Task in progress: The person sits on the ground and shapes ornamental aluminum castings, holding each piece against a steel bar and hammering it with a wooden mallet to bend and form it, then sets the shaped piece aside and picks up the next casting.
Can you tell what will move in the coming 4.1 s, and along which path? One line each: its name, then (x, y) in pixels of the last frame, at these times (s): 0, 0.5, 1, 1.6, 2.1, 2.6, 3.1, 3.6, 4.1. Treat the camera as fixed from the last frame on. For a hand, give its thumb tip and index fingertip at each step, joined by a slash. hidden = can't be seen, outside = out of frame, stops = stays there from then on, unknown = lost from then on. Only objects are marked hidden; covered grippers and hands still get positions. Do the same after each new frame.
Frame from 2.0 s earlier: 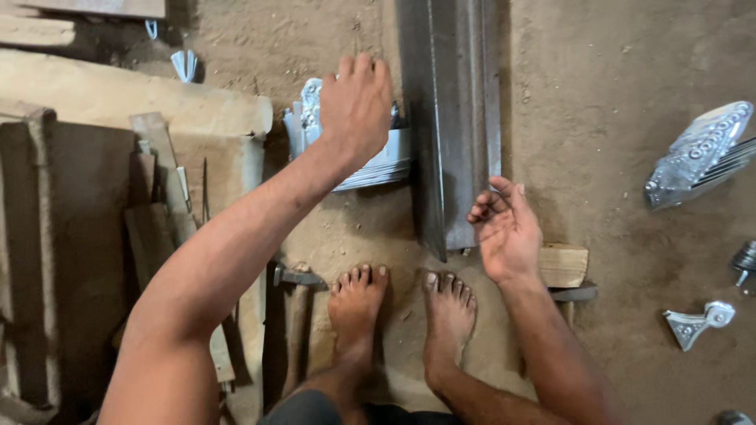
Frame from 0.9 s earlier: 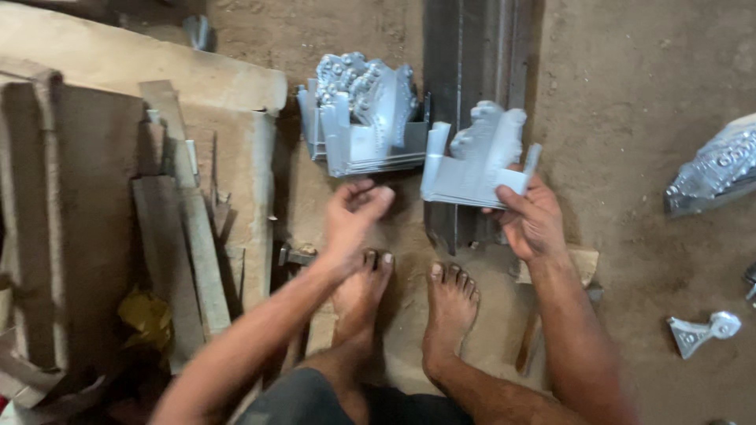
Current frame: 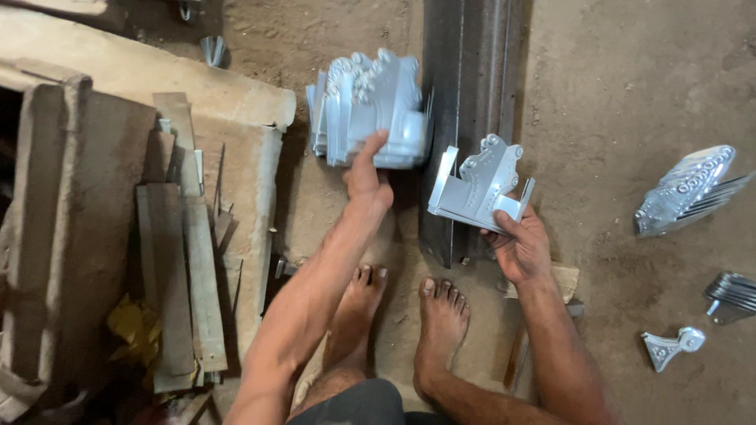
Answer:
ornamental aluminum corner piece: (482, 189) (477, 191) (454, 195) (449, 199) (446, 201) (444, 202) (460, 202) (455, 186) (445, 202)
stack of ornamental aluminum pieces: (369, 112) (372, 69) (363, 122) stops
left hand: (383, 133)/(372, 129) (384, 86)/(371, 82) (411, 179)/(412, 167) (434, 229)/(409, 167) (430, 226)/(422, 191) (432, 226)/(423, 193) (479, 171)/(448, 120) (479, 172)/(436, 114) (466, 187)/(439, 133)
right hand: (503, 214)/(503, 197) (496, 217)/(499, 200) (479, 213)/(479, 194) (466, 226)/(481, 187) (462, 231)/(482, 189) (442, 176)/(455, 147) (461, 169)/(463, 144) (445, 160)/(463, 126) (439, 176)/(450, 139)

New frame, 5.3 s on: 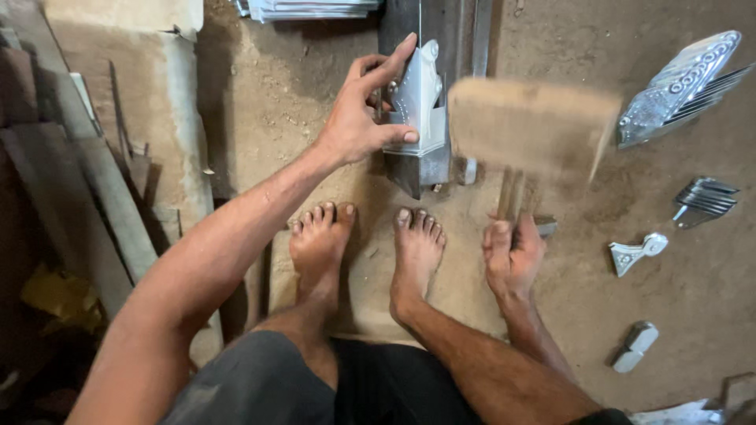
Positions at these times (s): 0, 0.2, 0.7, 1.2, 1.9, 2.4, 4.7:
ornamental aluminum corner piece: (419, 104) (417, 104) (420, 103) (437, 105) (413, 120) (421, 120) (594, 40)
wooden mallet: (532, 128) (513, 112) (662, 129) (581, 116) (504, 121) (645, 188) (518, 204)
left hand: (411, 147)/(406, 45) (411, 145)/(406, 44) (412, 146)/(405, 45) (449, 136)/(442, 55) (420, 149)/(403, 65) (421, 149)/(404, 63) unknown
right hand: (498, 225)/(491, 222) (480, 201)/(479, 210) (546, 201)/(520, 198) (526, 206)/(509, 216) (486, 209)/(488, 216) (515, 237)/(501, 236) (498, 163)/(510, 143)

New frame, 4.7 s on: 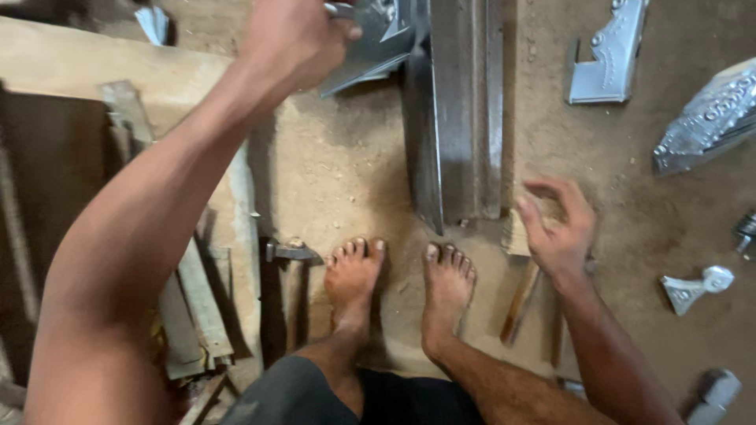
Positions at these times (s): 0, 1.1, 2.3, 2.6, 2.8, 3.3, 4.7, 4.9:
ornamental aluminum corner piece: hidden (439, 161) (443, 157) (441, 152) (439, 148) (449, 149) (450, 148) (473, 161)
wooden mallet: (529, 234) (529, 234) (529, 234) (529, 234) (529, 234) (551, 231) (605, 136) (634, 179)
right hand: (520, 197)/(530, 179) (456, 138)/(494, 80) (433, 122)/(448, 79) (528, 181)/(564, 157) (512, 283)/(560, 270) (530, 296)/(551, 283) (554, 223)/(534, 237) (569, 256)/(550, 266)

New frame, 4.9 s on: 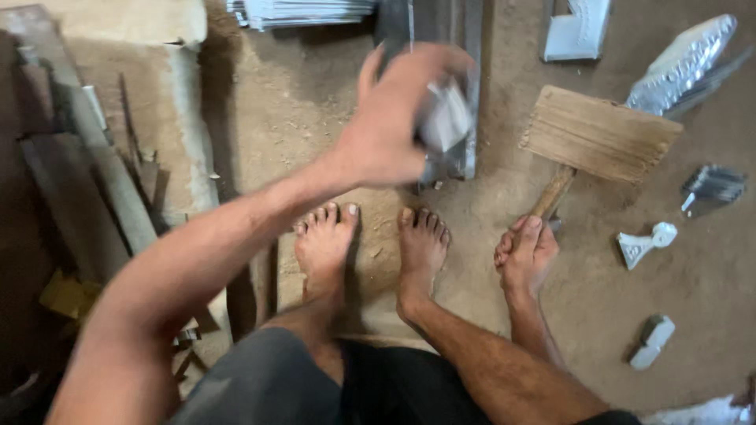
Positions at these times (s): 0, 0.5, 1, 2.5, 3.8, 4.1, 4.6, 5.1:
ornamental aluminum corner piece: (445, 116) (415, 115) (416, 115) (577, 136) (585, 141) stops
ornamental aluminum corner piece: hidden hidden hidden hidden (412, 94) (413, 92) (413, 93) (429, 81)
wooden mallet: (600, 135) (630, 126) (481, 124) (513, 203) stops
left hand: (430, 131)/(453, 81) (410, 141)/(393, 60) (414, 143)/(396, 63) unknown
right hand: (534, 216)/(516, 227) (516, 222)/(505, 223) (489, 218)/(492, 228) (557, 140)/(614, 121) (440, 136)/(445, 117) (443, 134)/(446, 114) (409, 53)/(434, 4) (418, 47)/(426, 5)

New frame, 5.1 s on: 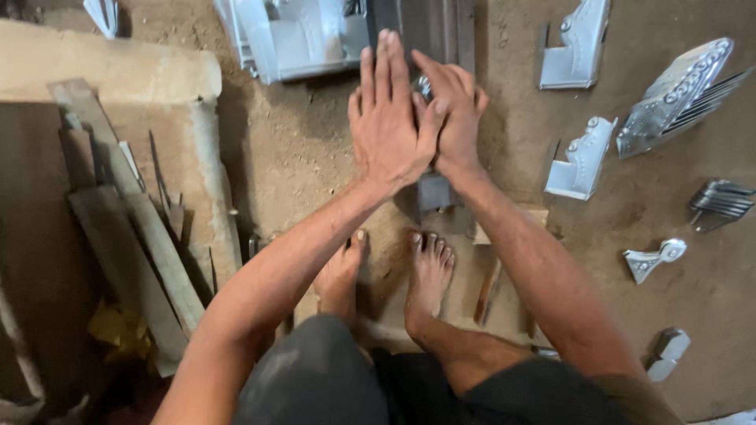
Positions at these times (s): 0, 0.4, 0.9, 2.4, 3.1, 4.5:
ornamental aluminum corner piece: (425, 124) (413, 133) (415, 129) (419, 134) (420, 131) (416, 159)
wooden mallet: (514, 227) (514, 227) (514, 227) (644, 122) (557, 125) (579, 176)
left hand: (436, 100)/(391, 40) (431, 123)/(382, 58) (401, 119)/(366, 57) (422, 176)/(402, 86) (430, 153)/(377, 75) (412, 176)/(396, 114)
right hand: (414, 96)/(420, 58) (404, 106)/(418, 58) (485, 174)/(513, 150) (539, 212)/(520, 208) (519, 205)/(506, 218) (516, 247)/(507, 244)

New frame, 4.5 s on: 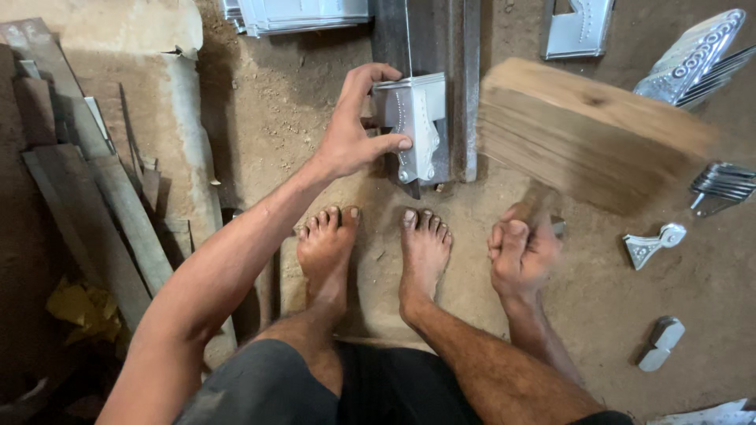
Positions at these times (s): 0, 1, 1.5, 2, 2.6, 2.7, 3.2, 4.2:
ornamental aluminum corner piece: (413, 126) (418, 121) (406, 122) (430, 100) (583, 19) stops
ornamental aluminum corner piece: hidden hidden hidden hidden outside outside outside (407, 107)
wooden mallet: (591, 136) (656, 209) (487, 228) stops
left hand: (409, 146)/(393, 77) (412, 142)/(393, 72) (365, 84)/(353, 40) (305, 12)/outside (297, 26)/outside (300, 28)/outside (298, 55)/(293, 24) (393, 154)/(373, 89)
right hand: (519, 220)/(508, 219) (516, 225)/(504, 226) (499, 254)/(510, 231) (448, 103)/(423, 78) (529, 92)/(589, 54) (504, 127)/(551, 95) (487, 156)/(512, 125) (430, 140)/(440, 87)

